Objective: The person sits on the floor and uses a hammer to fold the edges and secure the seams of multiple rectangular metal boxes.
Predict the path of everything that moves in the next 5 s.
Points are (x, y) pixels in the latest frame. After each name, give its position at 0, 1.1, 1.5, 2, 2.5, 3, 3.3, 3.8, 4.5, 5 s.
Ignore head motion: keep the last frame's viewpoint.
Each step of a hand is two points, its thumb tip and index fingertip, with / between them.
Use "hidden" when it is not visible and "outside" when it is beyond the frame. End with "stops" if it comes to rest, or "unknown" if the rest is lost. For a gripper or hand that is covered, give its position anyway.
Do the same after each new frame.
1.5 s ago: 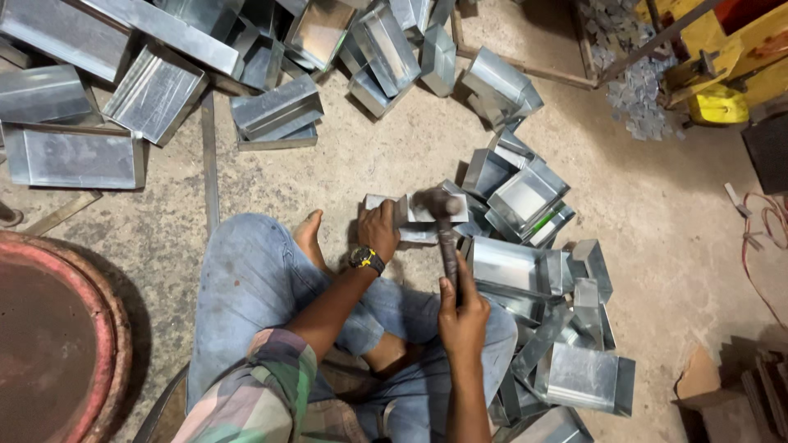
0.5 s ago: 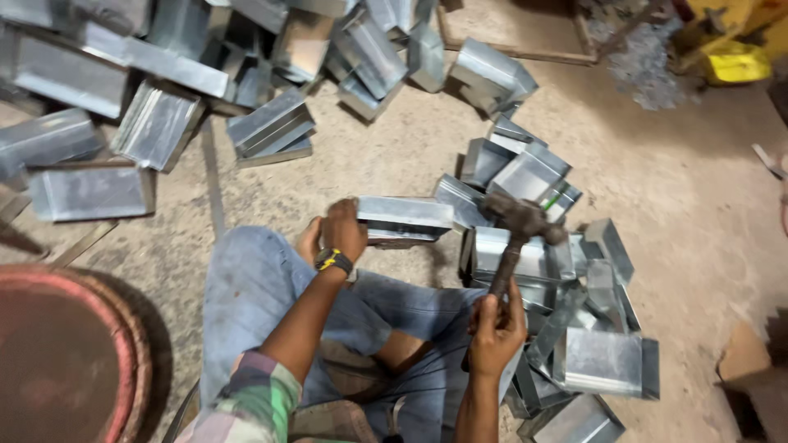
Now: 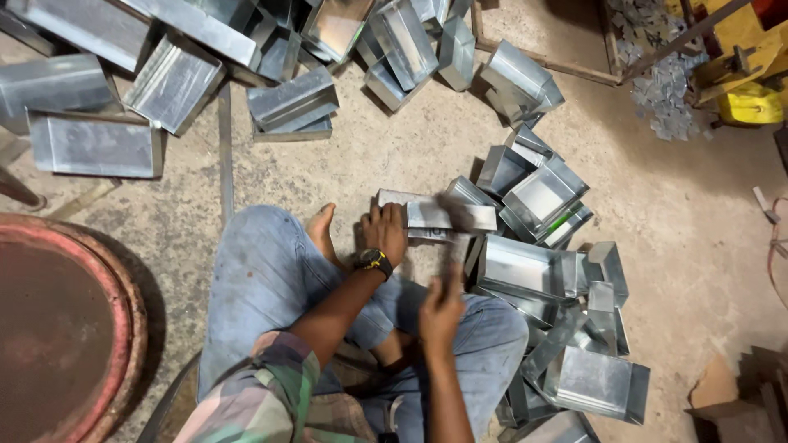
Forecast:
ball-peen hammer: (458, 239) (492, 276) (480, 273) (482, 279) (499, 278) (547, 299) (538, 293) (523, 278) (531, 267) (483, 257)
metal box with printed logo: (443, 220) (331, 144) (140, 129) stops
rectangular sheet-metal box: (544, 196) (544, 196) (544, 196) (544, 196) (544, 196) (529, 209) (480, 230) (434, 227) (428, 211) (424, 210)
steel anvil block: (394, 203) (394, 203) (394, 203) (438, 234) (441, 240) stops
left hand: (404, 230)/(398, 209) (334, 196)/(323, 189) (264, 114)/(269, 126) (403, 204)/(394, 199) (411, 214)/(395, 194) (521, 236)/(524, 236) (482, 273)/(490, 266) (480, 240)/(469, 211) (442, 211)/(436, 173) (441, 214)/(437, 173)
right hand: (443, 275)/(465, 256) (474, 302)/(487, 294) (463, 303)/(473, 297) (467, 308)/(474, 302) (482, 308)/(494, 301) (509, 324)/(524, 317) (503, 319)/(515, 311) (492, 311)/(505, 300) (500, 296)/(524, 283) (474, 286)/(492, 271)

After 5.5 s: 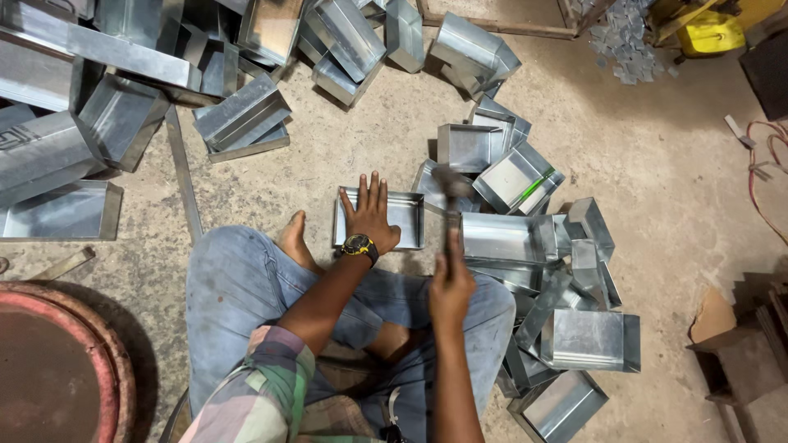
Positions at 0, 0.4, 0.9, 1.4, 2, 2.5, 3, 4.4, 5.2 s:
ball-peen hammer: (453, 217) (455, 224) (506, 240) (451, 230) (461, 222) (464, 229) (642, 285) (460, 242) (408, 226)
rectangular sheet-metal box: (379, 219) (387, 215) (383, 193) (384, 191) (380, 225) (382, 214) (379, 210) (382, 211) (409, 209)
left hand: (396, 229)/(381, 180) (380, 193)/(379, 178) (392, 209)/(379, 160) (396, 208)/(383, 159) (387, 244)/(380, 192) (377, 185)/(379, 185) (384, 221)/(383, 198) (343, 214)/(327, 185) (364, 216)/(356, 204)
right hand: (444, 253)/(461, 228) (451, 267)/(464, 245) (476, 291)/(501, 269) (443, 272)/(456, 251) (447, 266)/(463, 244) (457, 269)/(471, 250) (541, 300)/(578, 273) (449, 292)/(469, 266) (410, 270)/(429, 240)

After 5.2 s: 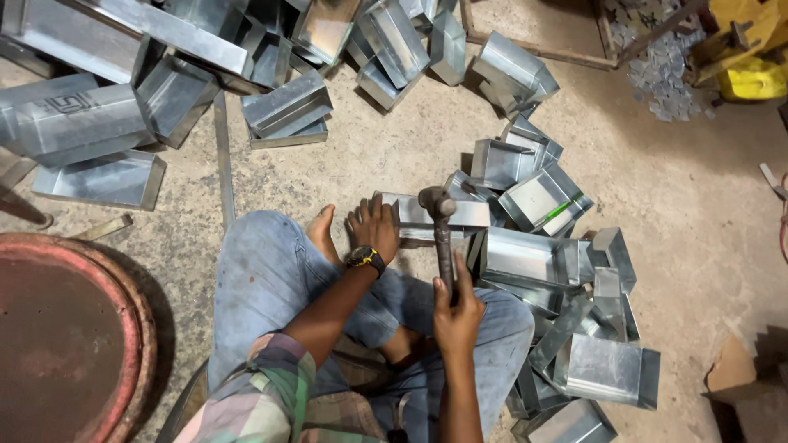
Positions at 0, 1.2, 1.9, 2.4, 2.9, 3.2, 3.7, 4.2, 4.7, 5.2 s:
ball-peen hammer: (441, 231) (419, 229) (467, 222) (530, 225) (484, 228) (526, 248) (546, 234) (482, 244) (484, 237) (539, 211)
rectangular sheet-metal box: (438, 217) (438, 214) (426, 210) (425, 216) (424, 212) (431, 209) (415, 214) (415, 219) (412, 217) (436, 211)
left hand: (392, 218)/(385, 206) (390, 216)/(382, 205) (390, 209)/(384, 195) (417, 199)/(419, 194) (395, 198)/(406, 174) (387, 202)/(400, 181) (403, 212)/(409, 202) (403, 216)/(409, 202) (402, 201)/(406, 194) (405, 224)/(400, 204)
right hand: (438, 274)/(460, 248) (430, 272)/(437, 240) (457, 281)/(475, 255) (505, 277)/(528, 252) (478, 281)/(497, 255) (509, 296)/(531, 270) (509, 269)/(534, 262) (468, 284)/(487, 267) (467, 285)/(486, 262) (505, 284)/(540, 249)

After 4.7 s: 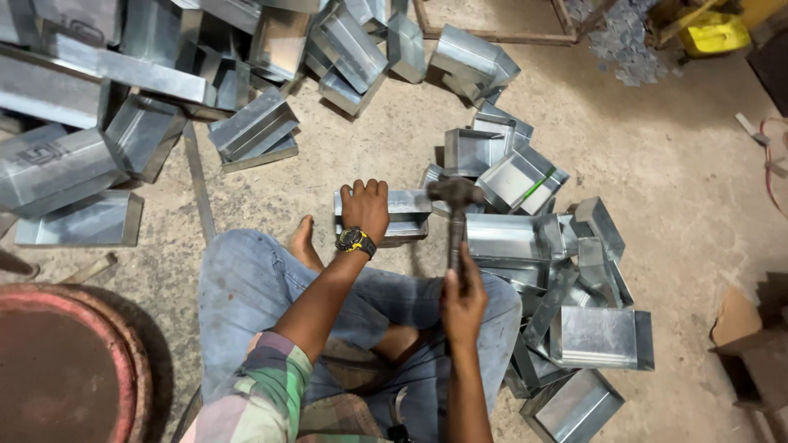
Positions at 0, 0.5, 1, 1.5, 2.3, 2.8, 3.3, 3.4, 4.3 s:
ball-peen hammer: (457, 221) (491, 185) (429, 211) (405, 213) (490, 228) (485, 229) (443, 234) (452, 234) (459, 255)
rectangular sheet-metal box: (383, 212) (397, 202) (393, 204) (397, 199) (369, 210) (401, 210) (385, 212) (376, 208) (79, 134)
left hand: (376, 198)/(379, 191) (385, 221)/(376, 202) (381, 221)/(373, 204) (376, 218)/(371, 203) (378, 204)/(382, 190) (367, 223)/(358, 201) (376, 229)/(359, 222) (361, 220)/(355, 226) (335, 168)/(329, 163)
right hand: (447, 271)/(463, 245) (470, 261)/(498, 222) (430, 263)/(438, 234) (421, 266)/(427, 236) (478, 281)/(498, 252) (465, 284)/(492, 253) (434, 282)/(451, 257) (443, 281)/(460, 257) (445, 293)/(460, 276)

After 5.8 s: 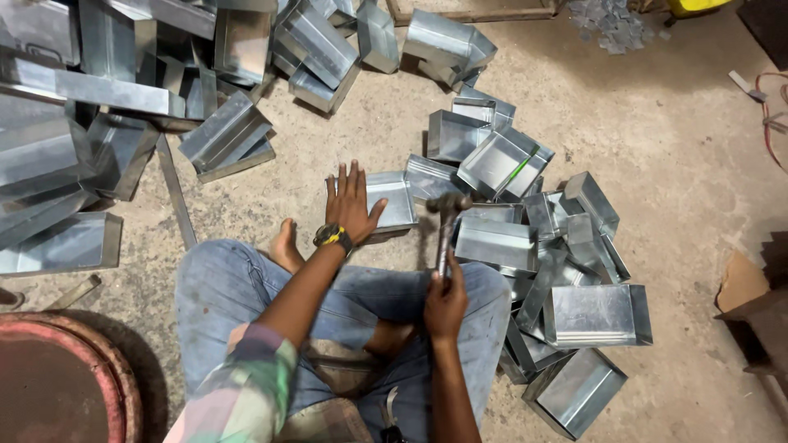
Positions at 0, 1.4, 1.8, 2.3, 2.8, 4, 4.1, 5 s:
ball-peen hammer: (446, 228) (439, 222) (459, 217) (436, 218) (421, 218) (469, 221) (493, 217) (603, 184)
left hand: (384, 200)/(360, 170) (361, 183)/(354, 169) (391, 204)/(384, 160) (392, 200)/(377, 155) (391, 208)/(380, 162) (364, 187)/(367, 177) (363, 203)/(367, 184) (365, 207)/(367, 190)
right hand: (436, 273)/(450, 251) (438, 260)/(449, 242) (450, 269)/(468, 247) (434, 257)/(446, 236) (427, 255)/(438, 235) (451, 261)/(464, 249) (466, 263)/(479, 247) (528, 241)/(546, 215)

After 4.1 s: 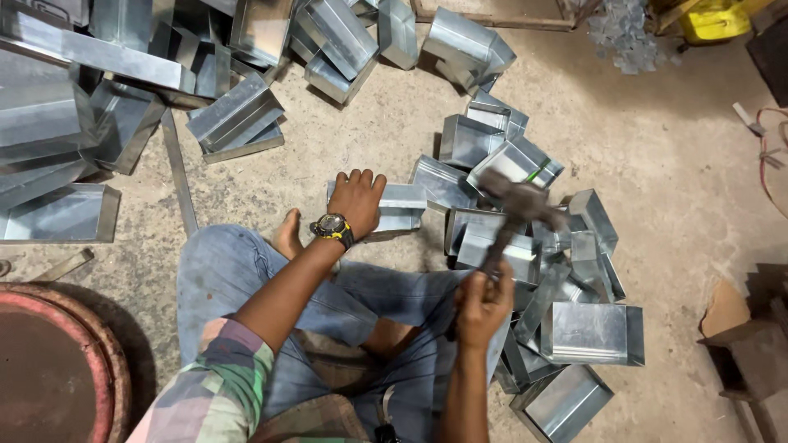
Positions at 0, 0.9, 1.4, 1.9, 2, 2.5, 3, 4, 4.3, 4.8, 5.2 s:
ball-peen hammer: (508, 229) (625, 207) (489, 204) (450, 227) (442, 219) (473, 220) (482, 222) (414, 208) (420, 212) (430, 218) (430, 223)
left hand: (373, 204)/(378, 184) (375, 207)/(379, 191) (375, 212)/(374, 194) (373, 210)/(374, 194) (372, 208)/(374, 192) (376, 208)/(373, 189) (344, 208)/(334, 178) (359, 219)/(342, 195) (358, 201)/(350, 183) (370, 186)/(370, 181) (368, 189)/(369, 179)
right hand: (478, 274)/(491, 258) (545, 257)/(564, 232) (474, 255)/(491, 233) (448, 266)/(460, 245) (445, 263)/(456, 244) (464, 268)/(476, 246) (474, 270)/(488, 246) (406, 265)/(418, 243) (416, 257)/(431, 230) (444, 260)/(464, 229) (433, 270)/(450, 238)

